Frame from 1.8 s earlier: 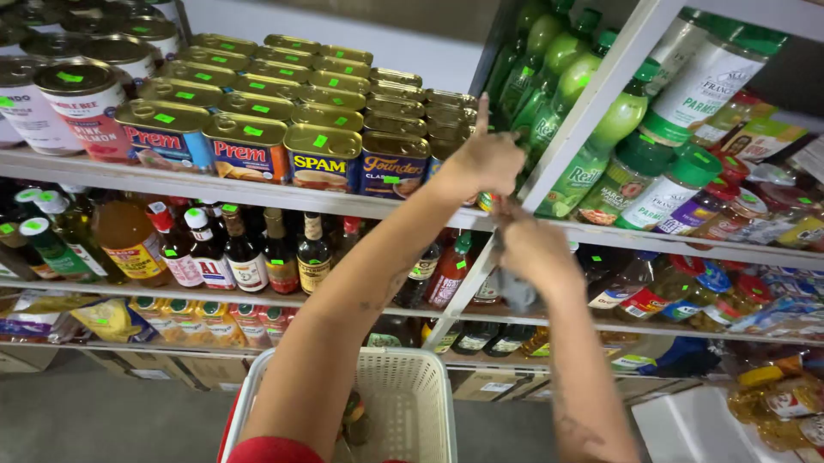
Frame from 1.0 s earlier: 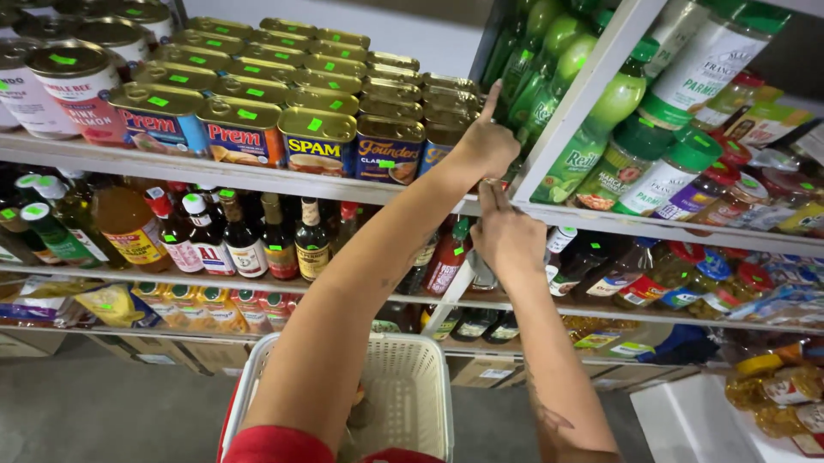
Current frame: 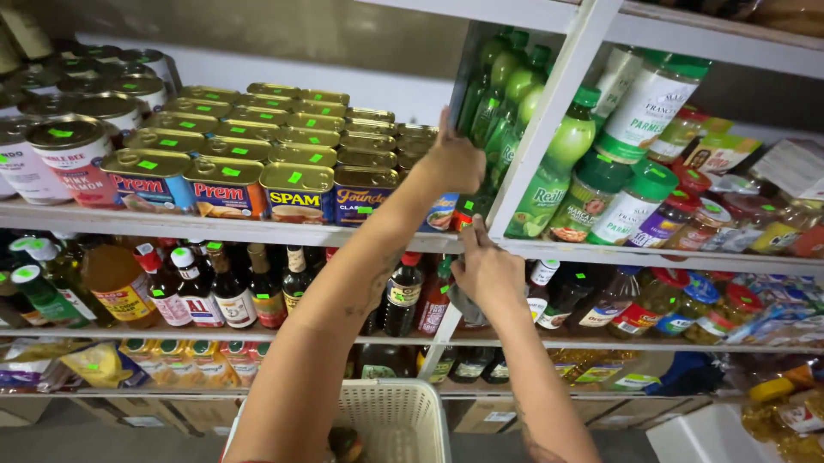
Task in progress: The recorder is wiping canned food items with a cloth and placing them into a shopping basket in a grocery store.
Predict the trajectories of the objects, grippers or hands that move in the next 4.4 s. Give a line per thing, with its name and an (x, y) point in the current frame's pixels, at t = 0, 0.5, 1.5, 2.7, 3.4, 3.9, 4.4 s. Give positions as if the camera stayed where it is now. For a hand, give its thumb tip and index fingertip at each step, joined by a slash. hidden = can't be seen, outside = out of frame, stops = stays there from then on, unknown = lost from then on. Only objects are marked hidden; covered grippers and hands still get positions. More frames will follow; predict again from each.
gray cloth: (466, 304) (460, 301) (403, 443) (330, 458) (353, 384) (376, 364) (338, 384)
short red pull-tab can: hidden hidden (305, 454) (308, 460) (327, 392) (331, 362) (341, 336)
left hand: (467, 177)/(466, 173) (470, 167)/(464, 166) (371, 395)/(372, 390) (311, 461)/(295, 457) (341, 423)/(325, 380) (347, 407)/(314, 326) (354, 366)/(293, 299)
right hand: (460, 267)/(467, 236) (453, 266)/(466, 229) (393, 399)/(388, 401) (332, 423)/(340, 424) (338, 355)/(336, 358) (355, 361)/(377, 326) (330, 399)/(329, 371)

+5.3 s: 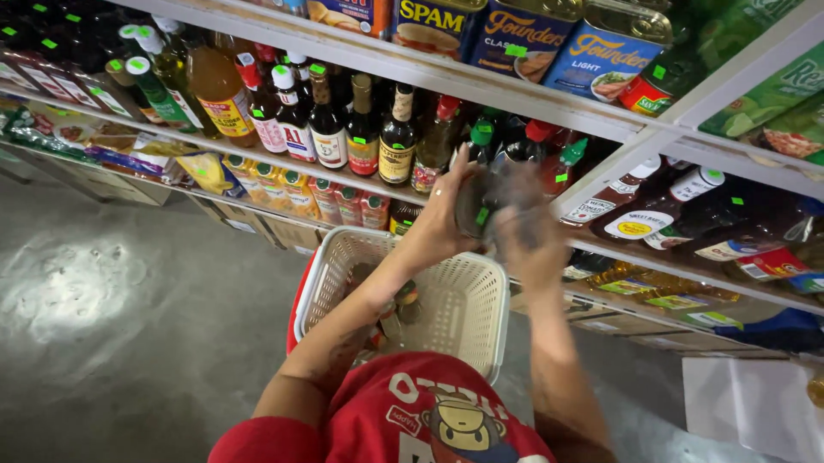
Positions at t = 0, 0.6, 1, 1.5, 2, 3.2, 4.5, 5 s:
gray cloth: (518, 206) (537, 191) (522, 181) (540, 230) (500, 226) (524, 239) (535, 212) (560, 205)
short red pull-tab can: (479, 203) (502, 208) (510, 204) (496, 216) (487, 215) (494, 218) (511, 204) (515, 213)
left hand: (490, 238)/(461, 148) (499, 209)/(491, 177) (522, 215)/(493, 185) (509, 258)/(496, 183) (495, 228)/(489, 180) (501, 251)/(503, 181) (516, 191)/(497, 187) (522, 250)/(504, 197)
right hand: (502, 207)/(516, 176) (532, 199)/(543, 183) (555, 172)/(544, 176) (524, 198)/(531, 202) (488, 211)/(501, 198) (514, 209)/(520, 197) (550, 205)/(544, 196) (575, 186)/(574, 182)

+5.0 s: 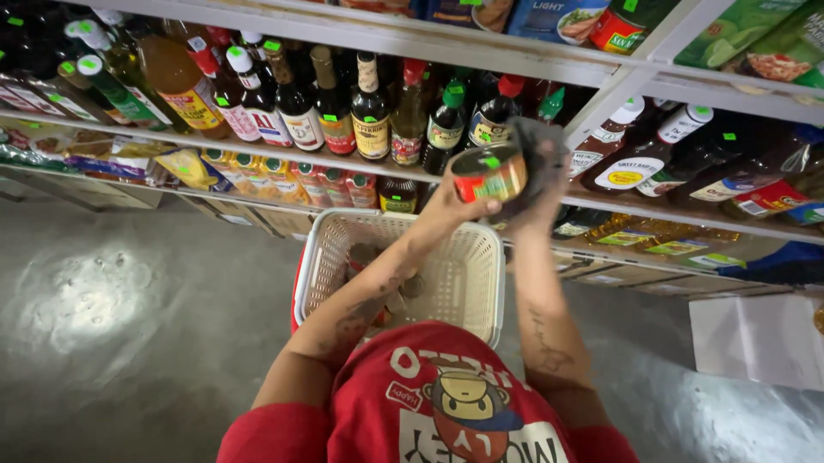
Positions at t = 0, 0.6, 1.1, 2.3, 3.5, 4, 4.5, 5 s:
gray cloth: (534, 161) (517, 157) (521, 172) (509, 160) (538, 167) (567, 187) (632, 81) (608, 149)
short red pull-tab can: (489, 174) (482, 188) (481, 165) (475, 174) (519, 122) (541, 131) (554, 134) (567, 136)
left hand: (500, 210)/(478, 158) (491, 228)/(482, 153) (491, 185)/(470, 148) (498, 176)/(478, 163) (524, 164)/(513, 81) (548, 155)/(527, 99) (601, 89)/(575, 95) (574, 170)/(546, 95)
right hand: (547, 138)/(547, 135) (522, 112)/(533, 117) (526, 148)/(532, 155) (502, 182)/(535, 150) (533, 161)/(534, 160) (554, 163)/(577, 123) (602, 124)/(666, 51) (642, 122)/(605, 116)

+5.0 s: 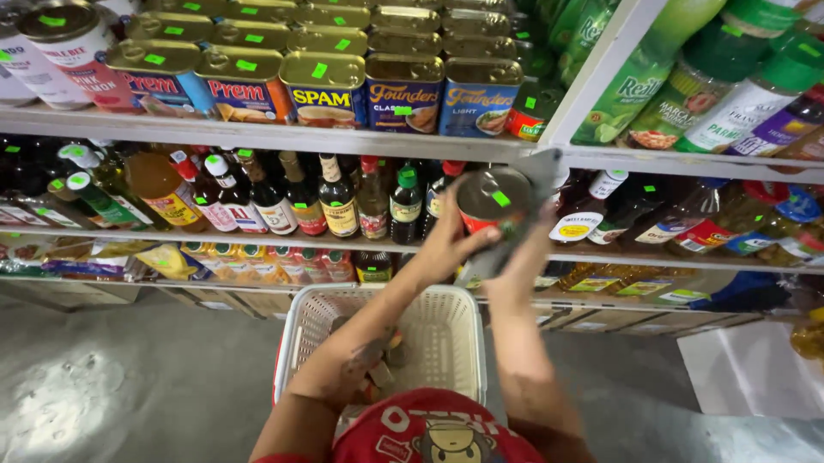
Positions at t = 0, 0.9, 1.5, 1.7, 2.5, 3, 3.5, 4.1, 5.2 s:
gray cloth: (525, 212) (461, 224) (474, 242) (453, 238) (483, 211) (476, 262) (469, 256) (462, 275) (616, 166)
short red pull-tab can: (493, 203) (453, 193) (451, 204) (466, 212) (449, 205) (459, 202) (473, 210) (461, 198) (501, 67)
left hand: (502, 232)/(471, 171) (467, 224)/(437, 163) (469, 240)/(448, 180) (471, 249)/(464, 212) (461, 211)/(441, 187) (479, 241)/(441, 174) (471, 217)/(458, 189) (476, 233)/(440, 176) (513, 117)/(491, 21)
right hand: (546, 188)/(519, 185) (482, 249)/(468, 246) (482, 258)/(491, 240) (471, 257)/(472, 237) (487, 226)/(509, 190) (501, 227)/(495, 215) (515, 214)/(508, 197) (464, 219)/(474, 204) (512, 106)/(513, 77)

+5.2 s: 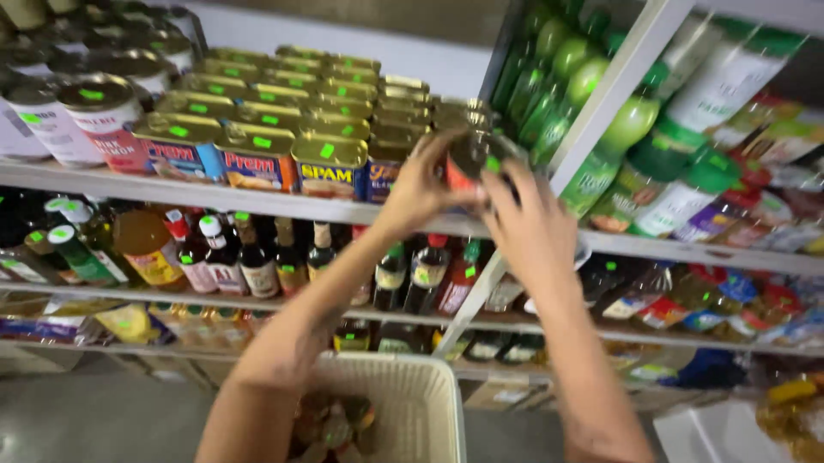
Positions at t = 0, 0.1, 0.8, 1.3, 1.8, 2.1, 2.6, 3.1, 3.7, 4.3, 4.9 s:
gray cloth: (575, 247) (588, 187) (505, 140) (541, 154) (474, 117) (470, 138) (462, 174) (406, 429) (384, 430) (362, 441) (340, 327)
short red pull-tab can: (479, 165) (479, 110) (510, 97) (501, 117) hidden hidden hidden hidden hidden hidden hidden
left hand: (489, 204)/(470, 131) (496, 147)/(479, 85) (513, 93)/(506, 84) (497, 105)/(493, 105) (495, 111)/(483, 106) (478, 112)/(480, 106) (510, 138)/(522, 128) (332, 399)/(334, 389) (352, 426)/(338, 430) (318, 393)/(335, 397) (335, 324)/(341, 321)
right hand: (488, 195)/(489, 173) (498, 152)/(495, 120) (526, 100)/(518, 98) (511, 140)/(508, 122) (479, 118)/(483, 104) (491, 125)/(491, 131) (445, 212)/(441, 189) (368, 405)/(382, 388) (356, 444)/(358, 417) (336, 426)/(337, 388) (332, 307)/(334, 300)

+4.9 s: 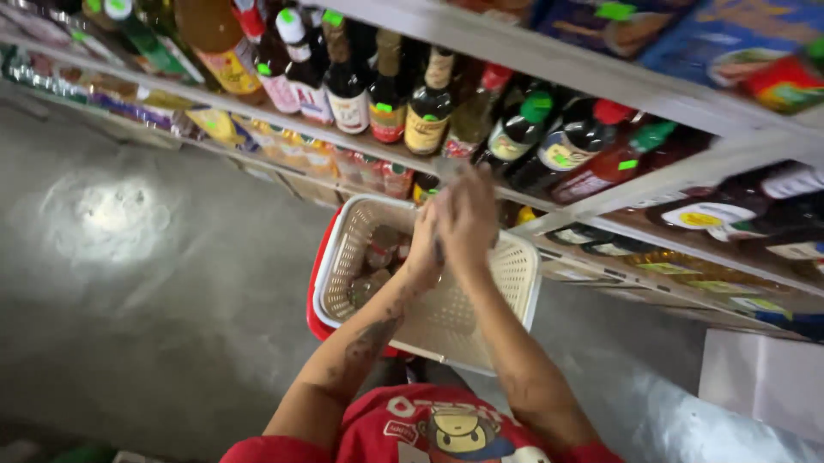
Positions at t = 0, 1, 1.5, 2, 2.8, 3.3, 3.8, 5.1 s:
gray cloth: (445, 206) (534, 222) (552, 208) (540, 220) (470, 284) stops
short red pull-tab can: hidden (530, 174) (537, 166) (532, 199) outside outside outside outside
left hand: (436, 198)/(440, 192) (554, 225)/(506, 142) (569, 219)/(526, 136) (554, 259)/(545, 161) outside outside outside outside
right hand: (445, 187)/(448, 177) (543, 206)/(542, 197) (548, 183)/(547, 172) (585, 172)/(556, 177) outside outside outside outside

